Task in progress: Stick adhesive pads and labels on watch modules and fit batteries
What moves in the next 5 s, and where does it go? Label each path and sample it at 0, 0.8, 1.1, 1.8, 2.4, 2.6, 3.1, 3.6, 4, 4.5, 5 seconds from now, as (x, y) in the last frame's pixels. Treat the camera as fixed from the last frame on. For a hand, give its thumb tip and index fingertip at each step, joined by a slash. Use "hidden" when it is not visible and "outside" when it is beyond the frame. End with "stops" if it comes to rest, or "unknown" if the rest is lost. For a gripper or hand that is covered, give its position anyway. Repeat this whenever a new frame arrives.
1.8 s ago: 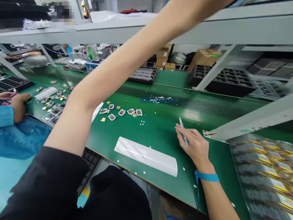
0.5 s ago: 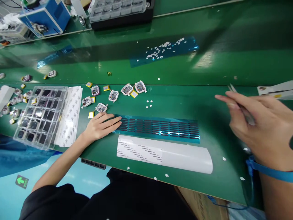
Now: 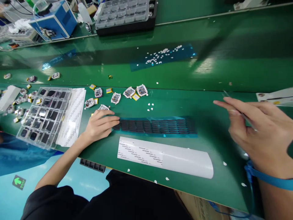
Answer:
metal tweezers: (236, 107) (241, 117) (239, 120) (252, 126) (159, 131) (155, 133) (158, 137) (161, 140) (163, 143) (153, 147) (164, 132)
blue film sheet of black adhesive strips: (155, 126) (135, 132) (134, 128) stops
white watch module with battery: (142, 90) (142, 90) (142, 90) (141, 90) (141, 122) (140, 125) (139, 130) (142, 133) (142, 131) (142, 130) (142, 135)
left hand: (111, 124)/(118, 124) (167, 129)/(169, 126) (178, 139)/(169, 128) (139, 91)/(137, 88) (144, 123)/(148, 113) (142, 126)/(147, 117) (141, 128)/(146, 123) (145, 132)/(152, 131) (145, 130)/(149, 125) (145, 130)/(141, 128) (146, 134)/(142, 135)
right hand: (225, 105)/(221, 97) (225, 112)/(221, 103) (222, 113)/(218, 104) (224, 113)/(209, 105) (151, 123)/(146, 122) (149, 125)/(142, 123) (157, 129)/(146, 130) (158, 128)/(151, 127) (161, 127)/(150, 118) (154, 135)/(148, 127) (146, 131)/(145, 131)

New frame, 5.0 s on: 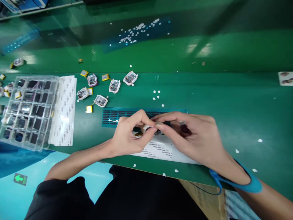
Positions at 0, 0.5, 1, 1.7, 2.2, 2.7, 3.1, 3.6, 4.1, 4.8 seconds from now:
metal tweezers: (180, 124) (275, 122) (213, 142) (217, 148) (216, 146) (216, 141) (217, 135) (214, 134) (246, 129) (247, 124)
white watch module with battery: (152, 128) (161, 130) (175, 157) (172, 153) (171, 151) (163, 139) (165, 135) (165, 135) (169, 139) (176, 131)
left hand: (157, 127)/(152, 129) (161, 131)/(165, 128) (171, 160)/(173, 160) (169, 155)/(167, 155) (171, 154)/(170, 152) (168, 142)/(175, 135) (169, 146)/(176, 128) (169, 146)/(173, 127) (168, 139)/(176, 134) (174, 129)/(173, 128)
right hand: (157, 124)/(155, 124) (272, 101)/(228, 125) (198, 136)/(186, 138) (203, 140)/(192, 150) (202, 141)/(190, 149) unknown

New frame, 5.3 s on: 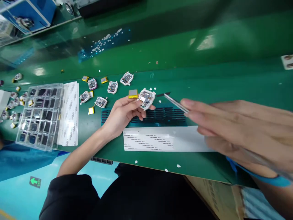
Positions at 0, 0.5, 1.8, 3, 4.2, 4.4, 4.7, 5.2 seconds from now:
metal tweezers: (212, 125) (186, 139) (173, 133) (175, 130) (190, 134) (189, 132) (193, 137) (191, 126)
white watch module with battery: (146, 99) (147, 100) (142, 101) (79, 71) stops
white watch module with battery: (127, 78) (127, 78) (127, 78) (128, 81) (116, 65) (122, 59) (125, 65) (155, 120)
left hand: (148, 99)/(147, 106) (146, 102)/(144, 106) (146, 101)/(138, 107) (128, 82)/(129, 74) (119, 67)/(120, 61) (124, 61)/(120, 54) (128, 54)/(133, 56) (158, 132)/(176, 115)

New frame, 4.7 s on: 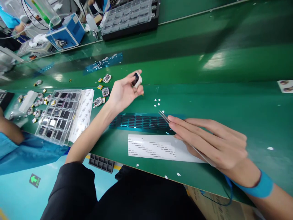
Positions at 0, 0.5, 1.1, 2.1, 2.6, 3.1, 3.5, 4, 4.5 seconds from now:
metal tweezers: (187, 141) (186, 131) (184, 127) hidden hidden (172, 138) (180, 145) (176, 144) (167, 148)
white watch module with battery: (136, 80) (157, 125) (158, 124) hidden hidden (147, 127) (150, 129) (153, 130) (154, 127)
left hand: (139, 72)/(143, 73) (159, 135)/(175, 123) (162, 122)/(167, 117) unknown
right hand: (180, 128)/(170, 121) (175, 125)/(168, 119) (163, 125)/(162, 118) unknown

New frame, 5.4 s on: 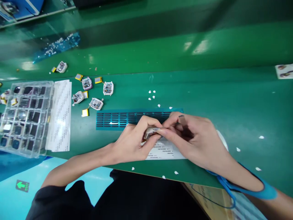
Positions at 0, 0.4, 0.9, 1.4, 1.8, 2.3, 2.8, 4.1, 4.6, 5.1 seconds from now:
metal tweezers: (182, 121) (257, 140) (218, 151) (237, 152) (229, 139) (217, 136) (212, 135) (229, 112) (265, 112) (209, 148)
white watch module with battery: (152, 133) (170, 158) (168, 147) (165, 142) (160, 134) (162, 137) (161, 136) (185, 133) (179, 133) (137, 102)
left hand: (159, 136)/(159, 129) (168, 156)/(173, 154) (161, 148)/(172, 145) (164, 143)/(173, 141) (163, 134)/(168, 126) (163, 144)/(173, 128) (163, 144)/(174, 127) (171, 127)/(178, 129) (171, 129)/(176, 132) (141, 97)/(142, 105)
right hand: (157, 128)/(167, 135) (266, 120)/(215, 145) (197, 143)/(192, 156) (216, 144)/(204, 151) (210, 126)/(199, 129) (191, 126)/(179, 138) (191, 128)/(179, 135) (210, 112)/(200, 117) (224, 108)/(215, 107) (185, 128)/(179, 126)

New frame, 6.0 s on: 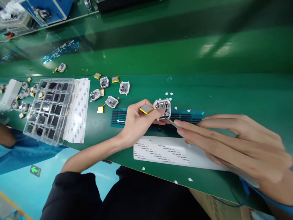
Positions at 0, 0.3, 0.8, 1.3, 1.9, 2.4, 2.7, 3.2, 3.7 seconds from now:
metal tweezers: (211, 153) (221, 150) (217, 149) (227, 154) (216, 154) (214, 147) (214, 137) (203, 141) (188, 145)
white watch module with battery: (162, 109) (165, 105) (138, 61) (135, 58) stops
white watch module with battery: (125, 87) (125, 87) (125, 87) (124, 89) (182, 123) (174, 124) (173, 132) (173, 134) (172, 130)
left hand: (170, 108)/(155, 115) (172, 106)/(162, 106) (135, 66)/(135, 61) (127, 89)/(128, 85) (186, 122)/(195, 116) (178, 122)/(184, 117) (182, 134)/(184, 130) (184, 138)/(183, 129) (177, 132)/(174, 128)
right hand: (192, 132)/(181, 127) (199, 134)/(192, 124) (202, 128)/(195, 125) (204, 130)/(206, 126) (193, 124)/(194, 121) (194, 125)/(186, 124) (193, 125)/(186, 128) (213, 125)/(196, 110) (192, 134)/(178, 121)

